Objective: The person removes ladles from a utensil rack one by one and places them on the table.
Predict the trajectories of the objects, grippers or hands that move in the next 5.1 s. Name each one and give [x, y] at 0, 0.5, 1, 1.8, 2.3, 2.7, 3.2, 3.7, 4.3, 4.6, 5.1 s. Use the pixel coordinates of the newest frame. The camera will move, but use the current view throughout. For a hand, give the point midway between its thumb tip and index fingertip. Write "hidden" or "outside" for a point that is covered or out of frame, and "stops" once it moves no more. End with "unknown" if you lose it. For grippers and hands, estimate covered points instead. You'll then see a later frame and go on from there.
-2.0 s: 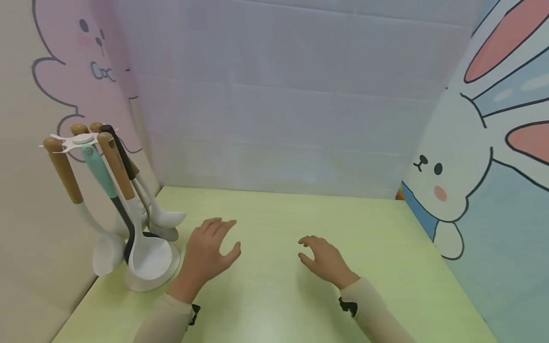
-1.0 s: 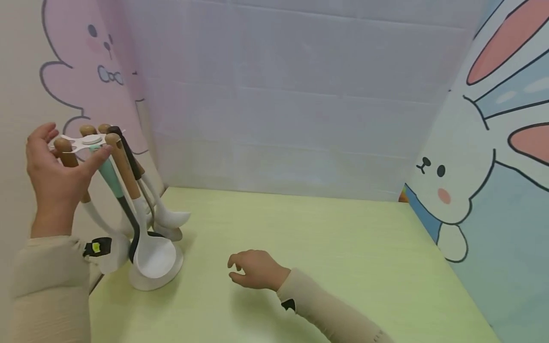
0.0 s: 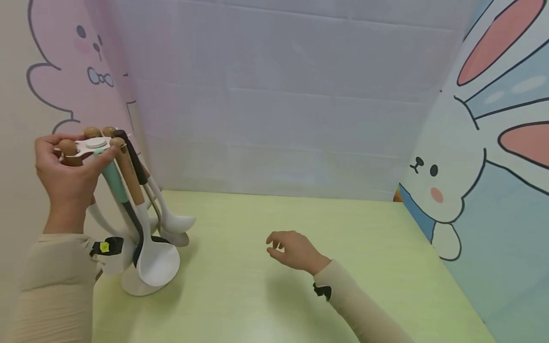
white utensil rack: [125, 217] [138, 218] [173, 215] [227, 211] [252, 212] [265, 213] stops
white ladle with wooden handle: [142, 212] [155, 212] [192, 212] [245, 211] [270, 212] [284, 212] [286, 212] [288, 212] [289, 209] [292, 209] [302, 214]
metal ladle with black handle: [151, 199] [165, 200] [202, 200] [254, 199] [279, 201] [292, 175] [295, 175] stops
white ladle with wooden handle: [159, 196] [173, 197] [209, 200] [260, 200] [285, 214] [298, 223] stops
left hand: [92, 144] [115, 144] [162, 141] [228, 143] [255, 144] [268, 146] [270, 147] stops
right hand: [266, 248] [293, 236] [293, 223] [279, 191] [275, 184] [280, 194] [283, 193] [284, 192] [285, 189] [288, 191] [297, 196]

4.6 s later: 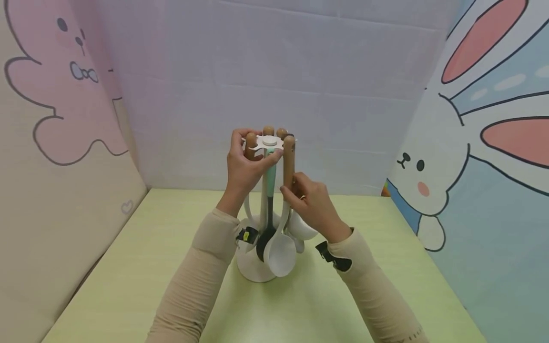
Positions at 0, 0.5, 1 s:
white ladle with wooden handle: [287, 206] [296, 210] [322, 211]
right hand: [283, 187] [292, 192] [317, 193]

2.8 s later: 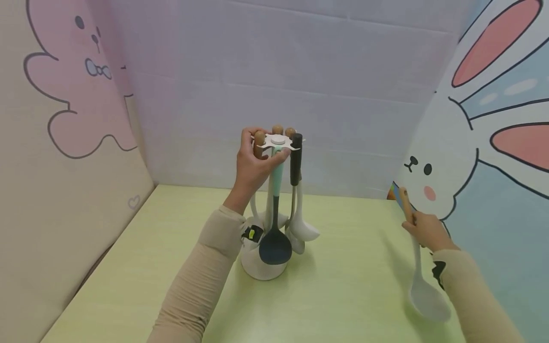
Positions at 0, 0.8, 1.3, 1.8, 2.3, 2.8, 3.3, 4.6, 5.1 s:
white ladle with wooden handle: [417, 252] [429, 265] [408, 256] [397, 252] [397, 255] hidden hidden [417, 276] [417, 276]
right hand: [406, 226] [417, 240] [396, 243] [391, 245] [393, 253] [373, 213] [334, 174] [300, 167] [302, 166]

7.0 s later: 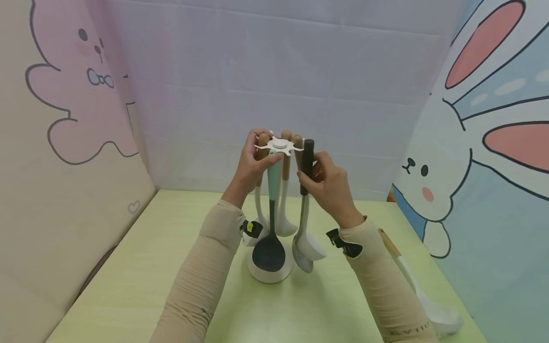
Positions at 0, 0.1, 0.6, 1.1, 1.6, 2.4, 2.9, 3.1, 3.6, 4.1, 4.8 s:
metal ladle with black handle: [303, 206] [301, 207] [300, 206] [296, 212] [297, 222] [315, 239] [338, 242] [348, 244] [369, 254] [375, 262] [380, 268]
white ladle with wooden handle: [307, 205] [307, 205] [307, 205] [307, 205] [307, 205] [307, 205] [299, 201] [300, 202] [299, 208] [293, 208] [291, 209]
left hand: [275, 145] [275, 146] [274, 145] [271, 145] [271, 144] [271, 145] [272, 145] [273, 143] [271, 140] [265, 138] [262, 139]
right hand: [301, 168] [301, 168] [302, 168] [302, 174] [302, 183] [314, 196] [338, 196] [348, 197] [363, 204] [366, 212] [366, 222]

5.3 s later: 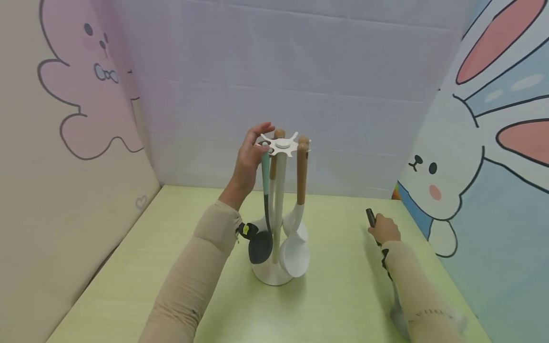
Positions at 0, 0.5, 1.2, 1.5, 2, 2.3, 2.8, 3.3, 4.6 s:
metal ladle with black handle: [389, 271] [382, 265] [381, 261] [380, 261] [386, 261] stops
right hand: [372, 227] [374, 232] [376, 236] [376, 237] [374, 228] [357, 193] [325, 181] [297, 204] [297, 210]

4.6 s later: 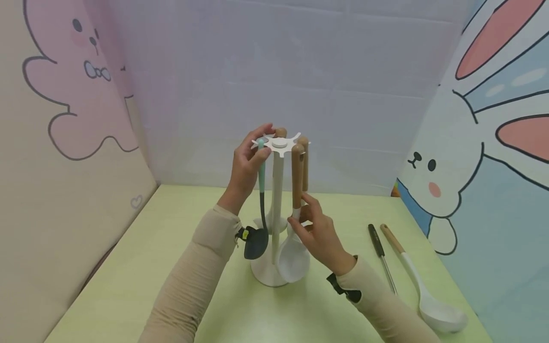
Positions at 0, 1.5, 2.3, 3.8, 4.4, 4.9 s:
white ladle with wooden handle: [296, 212] [298, 213] [330, 210] [356, 257] [358, 265] [358, 270]
right hand: [293, 210] [295, 209] [327, 204] [353, 239] [353, 247] [352, 256]

